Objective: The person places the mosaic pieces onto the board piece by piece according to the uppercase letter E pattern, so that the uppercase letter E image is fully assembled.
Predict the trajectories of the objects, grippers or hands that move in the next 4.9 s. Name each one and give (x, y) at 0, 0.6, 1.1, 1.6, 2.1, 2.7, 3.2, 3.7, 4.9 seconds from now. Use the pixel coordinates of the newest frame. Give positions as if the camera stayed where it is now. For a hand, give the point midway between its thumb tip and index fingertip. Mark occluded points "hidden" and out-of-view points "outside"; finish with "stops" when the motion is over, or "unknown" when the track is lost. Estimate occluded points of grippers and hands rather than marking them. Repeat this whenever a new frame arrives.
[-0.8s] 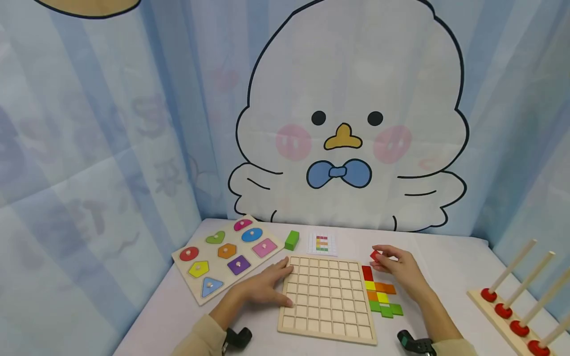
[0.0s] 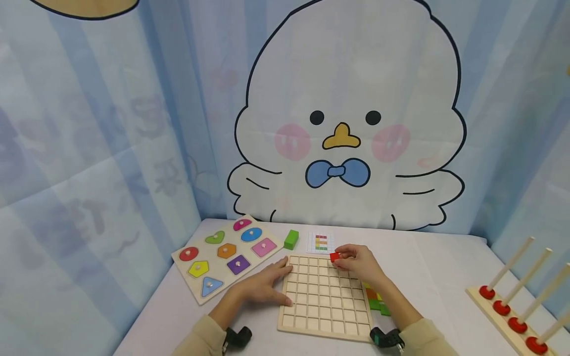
red square mosaic tile: (335, 257) (316, 267) stops
right hand: (335, 256) (317, 266) (316, 267) (314, 269) (316, 265) (336, 250) (356, 249) (365, 260) (365, 266)

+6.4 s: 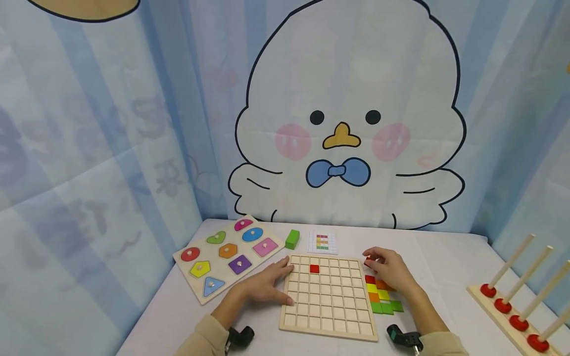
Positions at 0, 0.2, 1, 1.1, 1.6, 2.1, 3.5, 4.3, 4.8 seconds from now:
red square mosaic tile: (369, 258) (362, 256) (334, 258) (332, 261) (325, 267) stops
right hand: (364, 258) (360, 253) (334, 258) (333, 260) (325, 266) (326, 268) (366, 268) (368, 276) (367, 275)

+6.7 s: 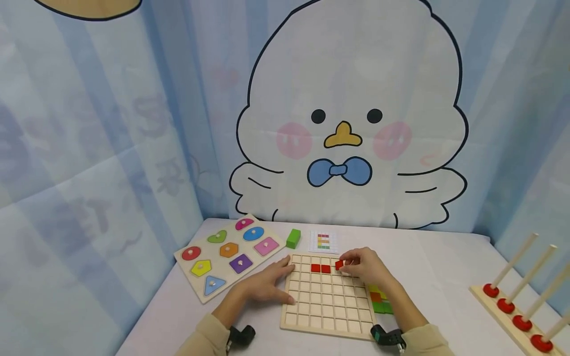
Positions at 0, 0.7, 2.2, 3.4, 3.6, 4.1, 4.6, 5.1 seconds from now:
yellow square mosaic tile: (373, 289) (373, 289) (373, 289) (372, 287) (373, 287) (372, 284) (363, 269) (352, 262)
right hand: (341, 263) (338, 269) (369, 270) (371, 284) (372, 284) (369, 279) (362, 263) (353, 258)

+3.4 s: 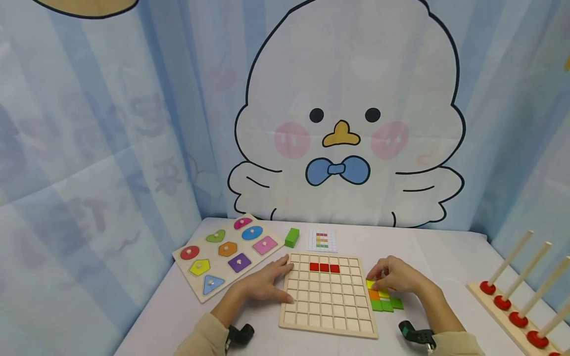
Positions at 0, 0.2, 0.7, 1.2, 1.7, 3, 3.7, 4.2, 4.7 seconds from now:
yellow square mosaic tile: (371, 285) (371, 285) (370, 283) (361, 267) (350, 260) (319, 265) (315, 273) stops
right hand: (370, 282) (370, 283) (367, 277) (360, 262) (351, 257) (320, 264) (316, 272) stops

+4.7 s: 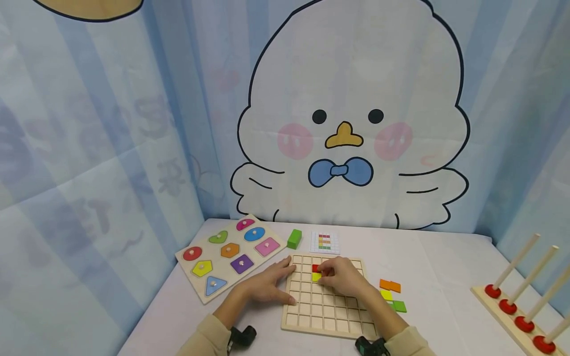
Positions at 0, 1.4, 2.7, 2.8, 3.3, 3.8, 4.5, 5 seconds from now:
orange square mosaic tile: (385, 284) (385, 284) (382, 283) (382, 283) (382, 281) (371, 267) (346, 260) (332, 265)
right hand: (318, 275) (368, 261) (381, 281) (381, 281) (379, 278) (369, 264) (347, 260) (334, 266)

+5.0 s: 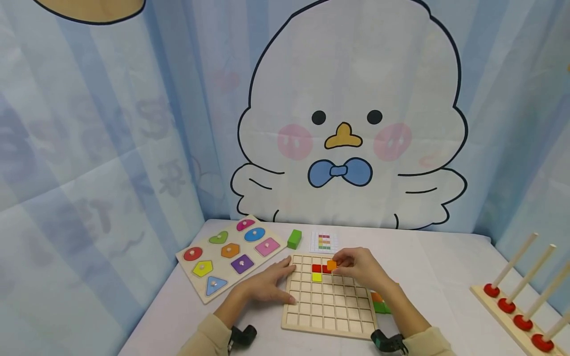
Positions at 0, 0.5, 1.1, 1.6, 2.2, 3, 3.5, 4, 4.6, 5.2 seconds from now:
orange square mosaic tile: (332, 265) (323, 275) (318, 284) stops
right hand: (333, 266) (326, 275) (319, 283) (318, 285) (319, 283) (352, 258) (370, 265) (388, 274) (392, 283) (391, 284)

